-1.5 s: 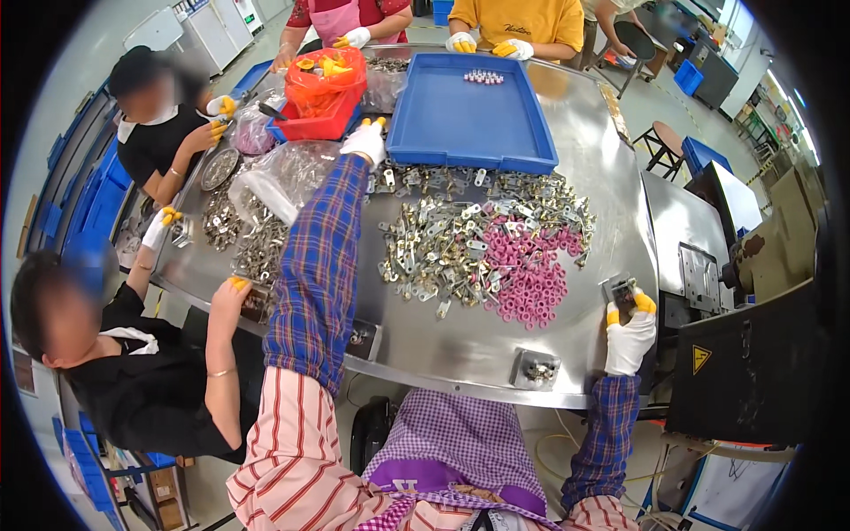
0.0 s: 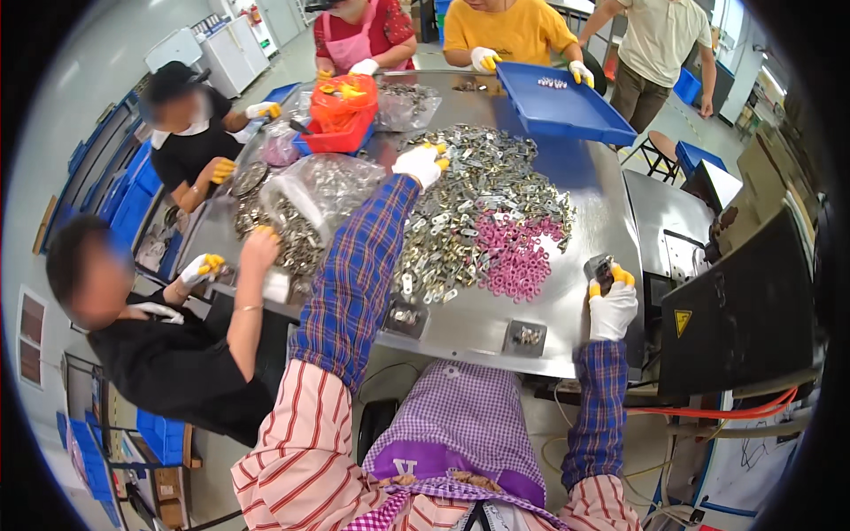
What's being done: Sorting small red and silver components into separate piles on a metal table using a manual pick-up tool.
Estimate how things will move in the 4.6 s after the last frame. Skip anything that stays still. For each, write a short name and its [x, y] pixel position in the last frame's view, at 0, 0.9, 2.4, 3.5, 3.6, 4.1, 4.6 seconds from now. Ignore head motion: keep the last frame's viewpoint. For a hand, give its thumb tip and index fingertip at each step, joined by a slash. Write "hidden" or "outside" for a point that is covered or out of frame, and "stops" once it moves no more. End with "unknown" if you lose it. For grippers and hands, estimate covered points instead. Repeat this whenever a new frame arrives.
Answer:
square metal fixture block: [600, 271] [603, 273] [604, 257] [603, 255] [603, 255] [601, 255] [610, 252]
left hand: [446, 164]/[445, 150] [453, 182]/[452, 173] [400, 246]/[386, 233] [446, 285]/[440, 270] [439, 275]/[430, 260] [406, 277]/[401, 264] [410, 259]/[404, 252]
right hand: [601, 287]/[616, 269] [601, 287]/[616, 268] [601, 265]/[616, 253] [596, 266]/[614, 256] [595, 266]/[613, 256] [596, 264]/[615, 253] [560, 278]/[566, 267]

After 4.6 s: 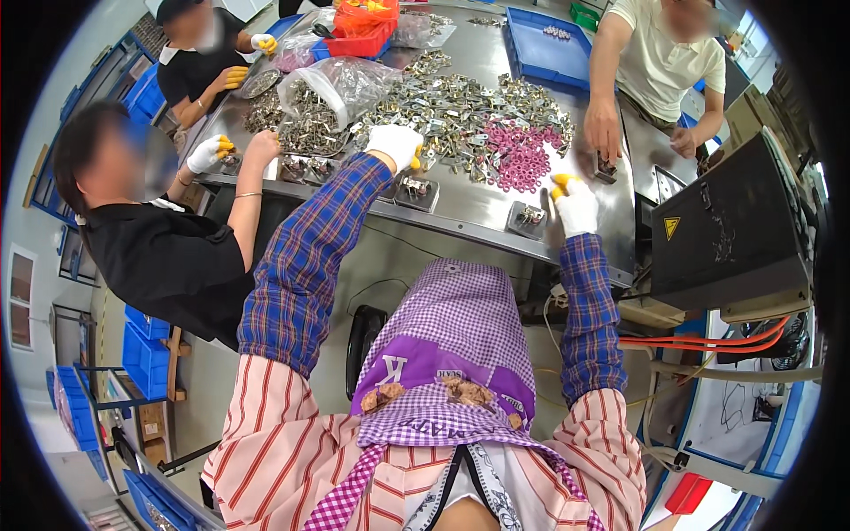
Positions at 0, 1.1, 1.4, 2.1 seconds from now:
square metal fixture block: [527, 219] [524, 220] [536, 219] [591, 195]
left hand: [416, 156]/[411, 151] [513, 189]/[517, 186] [528, 204]/[521, 201] [376, 145]/[353, 130]
right hand: [557, 189]/[563, 181] [542, 225]/[542, 213] [539, 224]/[540, 210] [583, 207]/[597, 196]

